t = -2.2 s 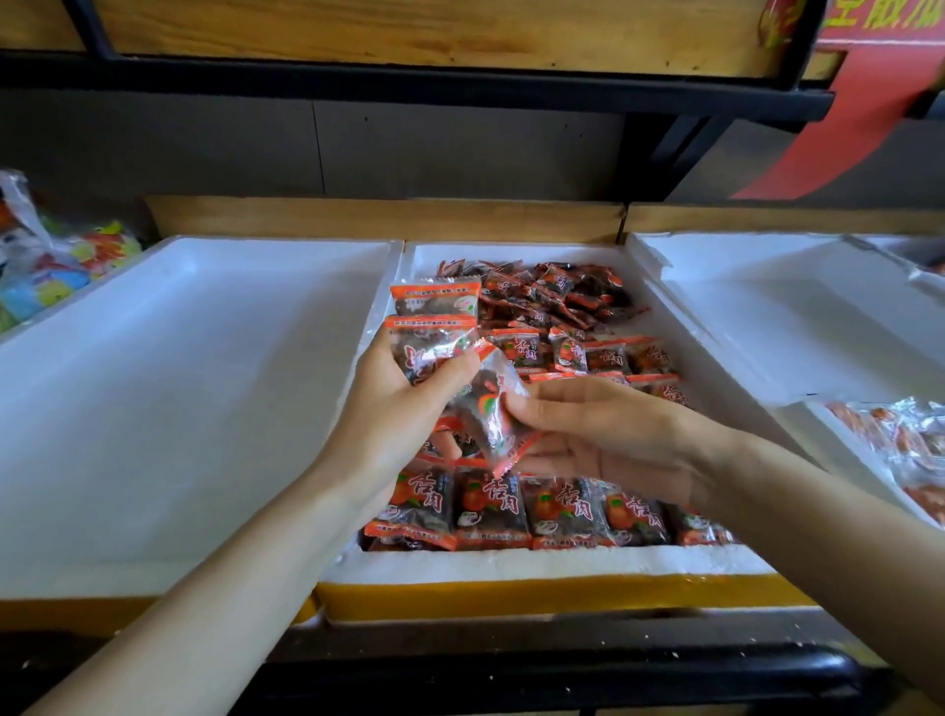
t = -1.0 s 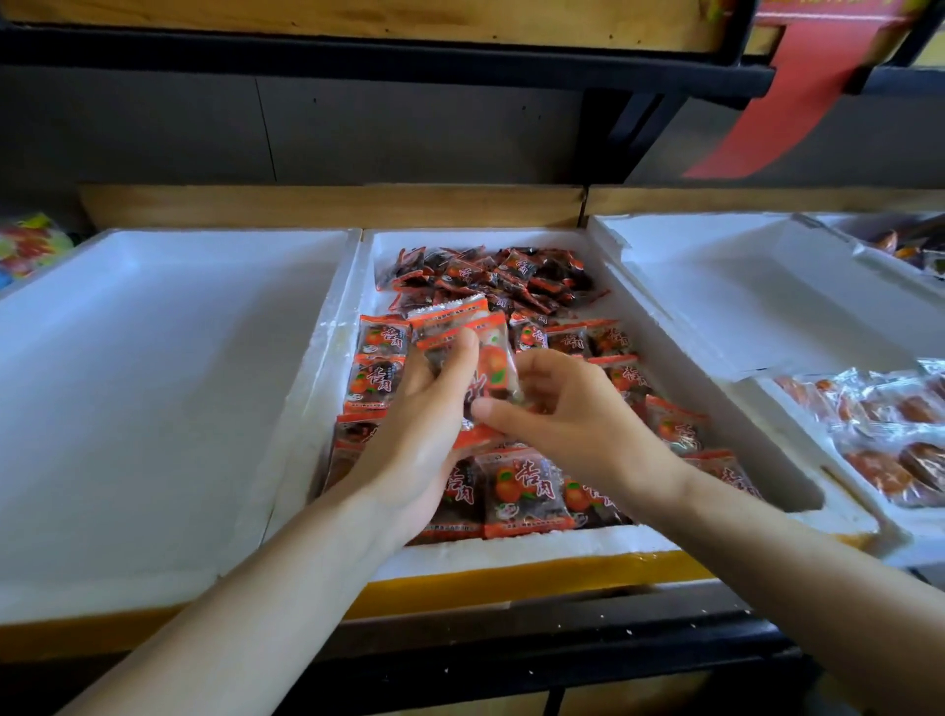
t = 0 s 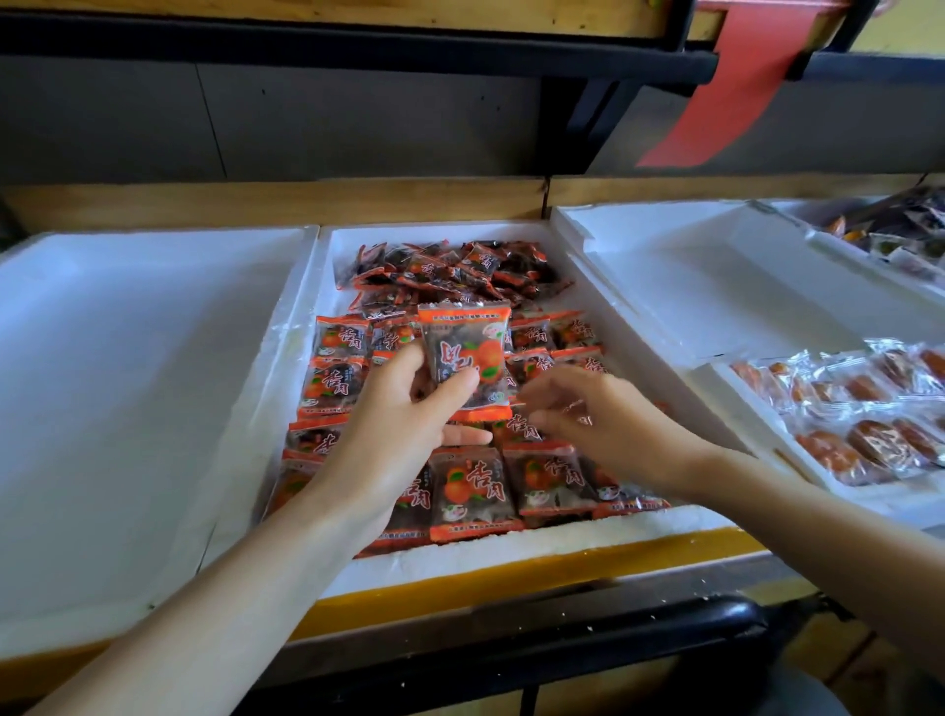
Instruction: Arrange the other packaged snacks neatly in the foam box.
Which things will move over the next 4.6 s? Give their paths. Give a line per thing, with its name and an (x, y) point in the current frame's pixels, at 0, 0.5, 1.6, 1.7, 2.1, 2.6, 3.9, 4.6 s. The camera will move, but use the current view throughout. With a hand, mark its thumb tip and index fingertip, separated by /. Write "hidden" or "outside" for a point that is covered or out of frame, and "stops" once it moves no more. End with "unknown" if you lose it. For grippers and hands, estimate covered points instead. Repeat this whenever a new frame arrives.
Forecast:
orange-edged apricot snack packet: (468, 359) (607, 394) (658, 448) (662, 451) (676, 474) (695, 479) (695, 479) hidden
orange-edged apricot snack packet: hidden hidden hidden hidden hidden hidden (472, 223) (286, 242)
orange-edged apricot snack packet: hidden hidden hidden hidden hidden hidden (413, 242) (249, 236)
left hand: (470, 366)/(483, 334) (607, 378)/(596, 320) (637, 479)/(645, 443) (635, 477)/(639, 436) (623, 485)/(622, 433) (484, 306)/(486, 279) (399, 215)/(400, 234) (286, 218)/(284, 223)
right hand: (524, 409)/(512, 397) (602, 414)/(591, 370) (635, 404)/(646, 390) (624, 404)/(643, 398) (618, 401)/(614, 379) (536, 296)/(534, 277) (488, 193)/(493, 199) (336, 245)/(336, 223)

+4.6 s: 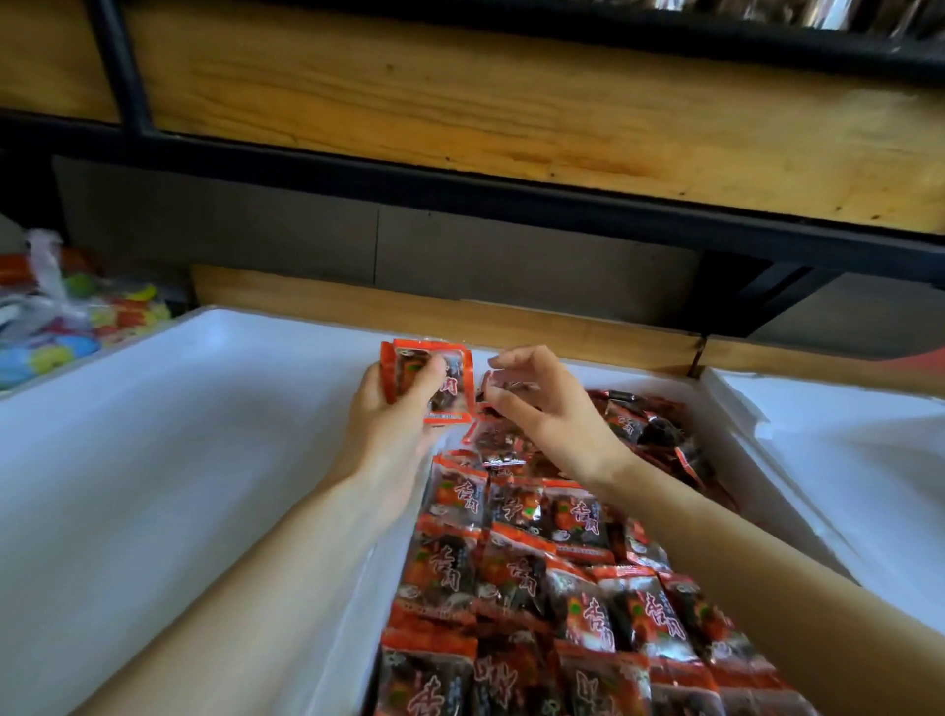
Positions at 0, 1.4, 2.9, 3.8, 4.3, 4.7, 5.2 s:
orange-edged apricot snack packet: hidden hidden (479, 481) (425, 671) stops
orange-edged apricot snack packet: hidden (391, 370) (399, 374) (397, 402) (445, 457) (461, 509) (518, 686)
orange-edged apricot snack packet: (431, 381) hidden hidden hidden hidden hidden (432, 476)
orange-edged apricot snack packet: (396, 369) (352, 368) (358, 366) (355, 390) (398, 448) (409, 452) (474, 505)
left hand: (441, 359)/(432, 357) (404, 358)/(394, 358) (413, 365)/(391, 362) (417, 393)/(399, 384) (474, 502)/(457, 452) (452, 448)/(460, 451) (444, 445)/(451, 446)
right hand: (484, 396)/(490, 370) (466, 364)/(451, 344) (482, 464)/(487, 477) (412, 608)/(420, 633) (460, 466)/(463, 453) (486, 486)/(487, 495) (498, 637)/(508, 633)

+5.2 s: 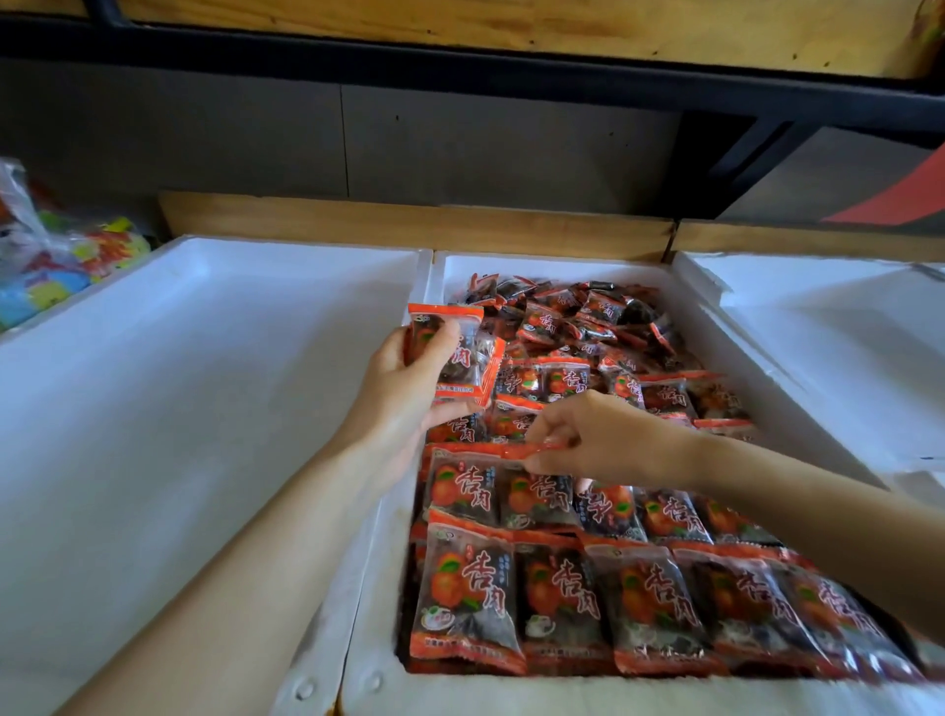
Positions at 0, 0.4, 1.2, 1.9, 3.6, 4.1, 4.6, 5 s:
orange-edged apricot snack packet: (446, 348) (484, 361) (500, 354) (623, 425) (599, 495) stops
orange-edged apricot snack packet: (484, 369) (520, 379) (453, 344) (486, 353) (670, 493) stops
left hand: (454, 319)/(458, 324) (484, 335)/(498, 337) (488, 314)/(495, 322) (512, 359)/(507, 322) (621, 505)/(619, 448) unknown
right hand: (515, 464)/(522, 462) (534, 352)/(524, 356) (509, 367)/(499, 352) (613, 412)/(621, 395) (635, 441)/(613, 437) (623, 337)/(618, 309) (584, 315)/(591, 296) (566, 328)/(582, 340)

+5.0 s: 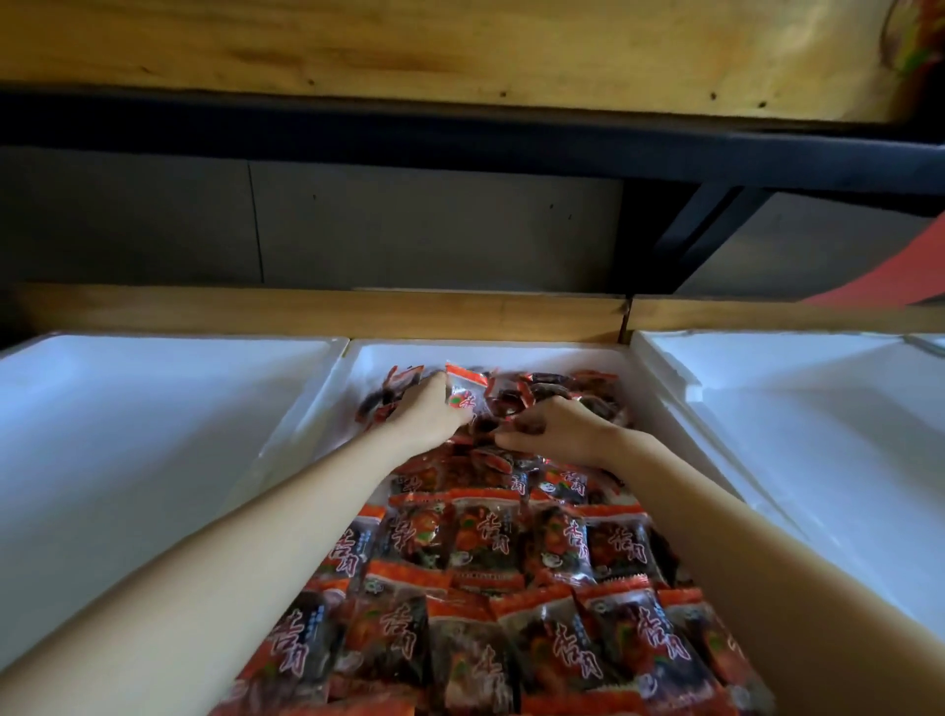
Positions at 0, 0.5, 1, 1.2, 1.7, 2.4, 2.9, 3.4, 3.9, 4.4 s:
orange-edged apricot snack packet: hidden hidden hidden hidden hidden hidden (421, 469) (394, 415) (355, 444) (356, 446)
orange-edged apricot snack packet: hidden hidden hidden hidden (479, 413) (206, 432) (226, 426) (222, 421) (228, 450) (169, 421)
orange-edged apricot snack packet: (487, 431) (467, 361) (324, 422) (318, 434) (309, 429) (210, 403) (222, 399) (212, 399) (220, 409) (165, 386)
orange-edged apricot snack packet: (465, 393) (415, 409) hidden hidden hidden hidden hidden hidden hidden hidden
left hand: (466, 406)/(447, 389) (411, 393)/(429, 395) (320, 381)/(342, 386) (314, 395)/(338, 391) (292, 390)/(313, 403) (271, 389)/(294, 378) (281, 389)/(266, 382) (275, 389)/(260, 383) (291, 407)/(294, 396) (240, 371)/(225, 362)
right hand: (494, 437)/(520, 448) (482, 332)/(471, 324) (455, 362)/(436, 353) (484, 439)/(496, 441) (470, 424)/(498, 405) (282, 380)/(288, 369) (428, 485)/(422, 453) (399, 413)/(403, 393) (319, 423)/(346, 378) (369, 414)/(370, 410)

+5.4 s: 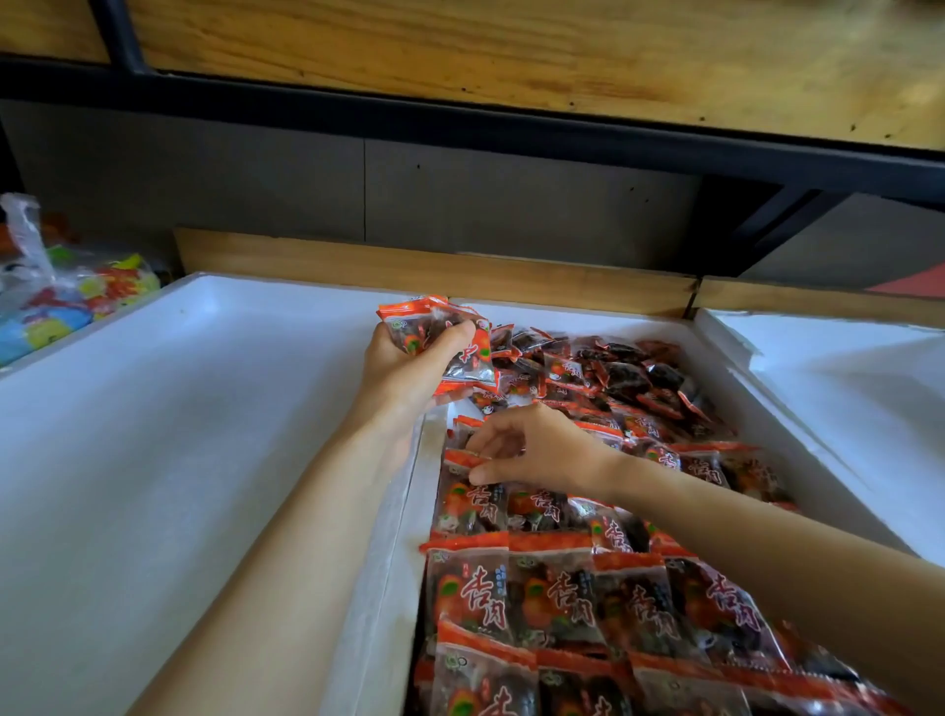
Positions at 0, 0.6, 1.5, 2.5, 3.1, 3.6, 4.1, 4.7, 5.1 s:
orange-edged apricot snack packet: (464, 348) (514, 373) (540, 497) stops
orange-edged apricot snack packet: (411, 326) (452, 348) (444, 345) (566, 423) (608, 500) (603, 513) stops
orange-edged apricot snack packet: hidden hidden hidden (543, 383) (525, 389) (603, 417) (680, 467) (670, 504) (664, 510)
left hand: (470, 322)/(448, 317) (479, 326)/(471, 338) (461, 319)/(449, 331) (584, 394)/(567, 378) (528, 395)/(530, 387) (598, 438)/(602, 411) (631, 518)/(621, 456) (618, 517)/(609, 470) unknown
right hand: (466, 479)/(467, 453) (518, 371)/(515, 378) (523, 470)/(516, 461) (570, 423)/(579, 355) (616, 482)/(608, 481) (637, 393)/(617, 385) (671, 433)/(660, 437) (647, 485)/(615, 459) (682, 403)/(691, 362)

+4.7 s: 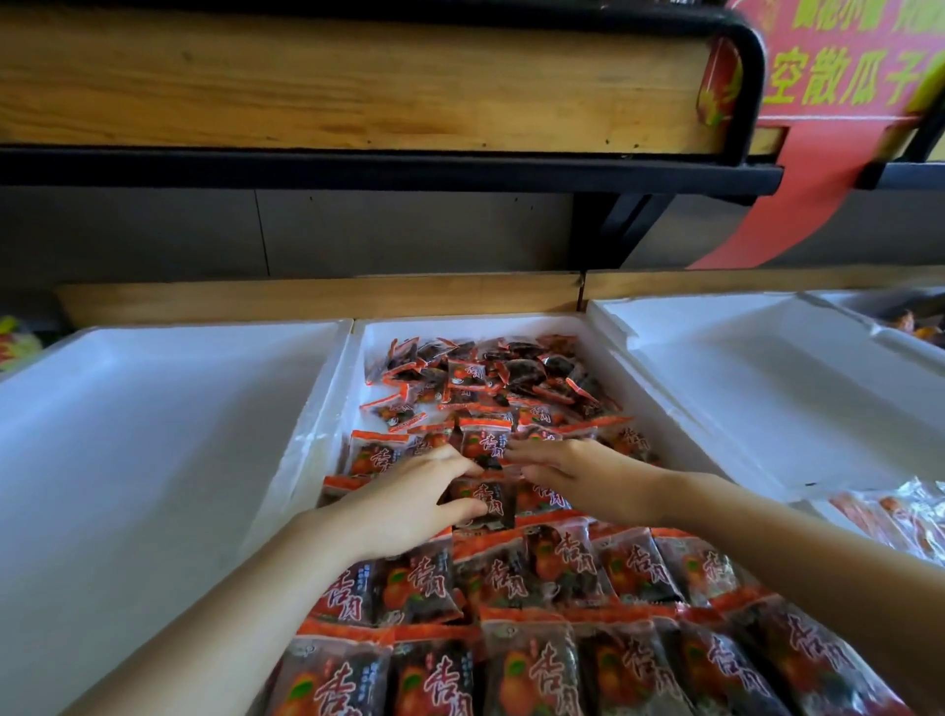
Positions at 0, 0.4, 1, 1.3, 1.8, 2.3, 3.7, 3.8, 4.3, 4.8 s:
orange-edged apricot snack packet: hidden hidden (469, 376) (456, 347) (429, 327) (394, 357) (325, 364) (331, 365) (354, 363) (349, 363)
orange-edged apricot snack packet: hidden hidden (577, 361) (570, 339) (452, 358) (423, 365) (389, 367) (395, 371) stops
right hand: (515, 466)/(494, 448) (560, 388)/(569, 350) (568, 366)/(570, 366) (565, 327)/(567, 337) (452, 341)/(462, 345) (409, 369)/(427, 361) (378, 351)/(378, 340) (381, 358)/(380, 346) (369, 340)/(376, 335) (539, 420)/(523, 405)

